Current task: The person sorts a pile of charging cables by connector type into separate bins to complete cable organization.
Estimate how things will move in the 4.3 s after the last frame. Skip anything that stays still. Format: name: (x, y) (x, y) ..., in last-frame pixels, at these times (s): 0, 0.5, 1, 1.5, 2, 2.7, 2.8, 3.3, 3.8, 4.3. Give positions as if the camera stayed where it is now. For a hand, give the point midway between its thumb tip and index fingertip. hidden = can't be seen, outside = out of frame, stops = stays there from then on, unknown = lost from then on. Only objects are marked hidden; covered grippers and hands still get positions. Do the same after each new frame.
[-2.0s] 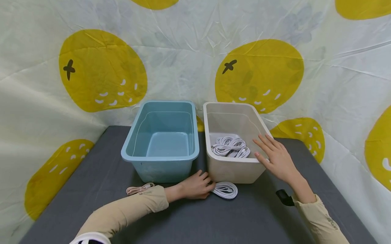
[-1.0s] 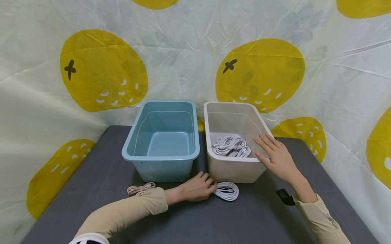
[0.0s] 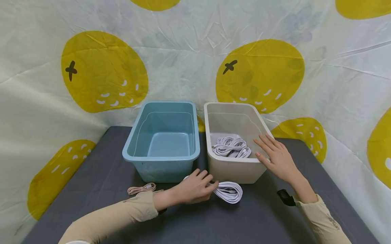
coiled white cable: (222, 190) (225, 182) (226, 154) (231, 127) (236, 111) (241, 107) (241, 107) (233, 148) stops
left hand: (219, 188) (220, 179) (219, 154) (224, 126) (230, 112) (239, 109) (240, 108) (240, 111) (229, 125) (212, 142)

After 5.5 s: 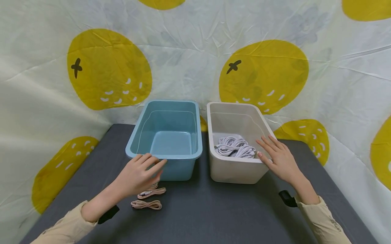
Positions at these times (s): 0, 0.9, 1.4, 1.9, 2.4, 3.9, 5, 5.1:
bundled pink cable: (147, 204) (147, 204) (151, 205) (151, 206) (153, 204) (172, 183) (179, 122) (179, 118)
left hand: (167, 168) (156, 198) (155, 205) (155, 204) (156, 201) (173, 179) (181, 122) (181, 117)

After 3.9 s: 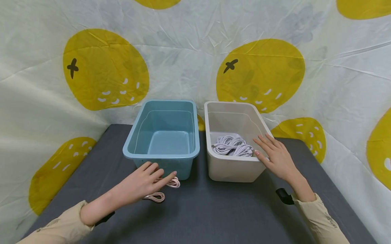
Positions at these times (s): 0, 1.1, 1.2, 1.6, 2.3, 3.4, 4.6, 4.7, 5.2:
bundled pink cable: (168, 182) (176, 122) (175, 117) (177, 106) (179, 104) (178, 136) stops
left hand: (170, 179) (178, 121) (178, 117) (179, 106) (179, 104) (178, 124) (166, 182) (167, 187) (164, 198)

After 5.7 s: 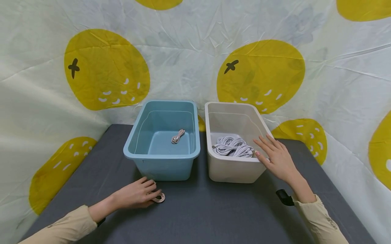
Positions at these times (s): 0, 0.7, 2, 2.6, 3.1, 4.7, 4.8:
bundled pink cable: (156, 197) (156, 198) (166, 186) (169, 173) (169, 140) (177, 102) (177, 102)
left hand: (160, 199) (161, 198) (168, 187) (171, 173) (171, 141) (177, 102) (177, 102)

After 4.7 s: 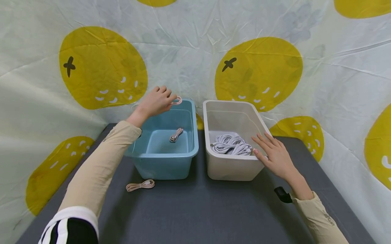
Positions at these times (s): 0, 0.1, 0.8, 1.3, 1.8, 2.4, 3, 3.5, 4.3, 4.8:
bundled pink cable: (175, 100) (175, 100) (167, 134) stops
left hand: (175, 101) (175, 101) (172, 105) (172, 106) (166, 115) (146, 130) (122, 144) (116, 162) (134, 182) (143, 189)

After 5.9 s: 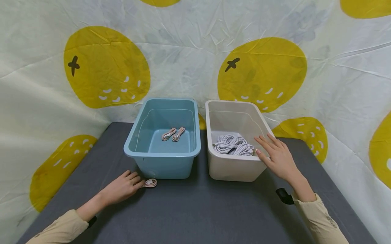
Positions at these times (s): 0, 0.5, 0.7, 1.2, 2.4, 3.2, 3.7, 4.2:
bundled pink cable: (147, 184) (148, 184) (148, 184) (152, 181) (165, 147) (172, 103) stops
left hand: (146, 187) (147, 187) (146, 186) (149, 183) (160, 148) (170, 101) stops

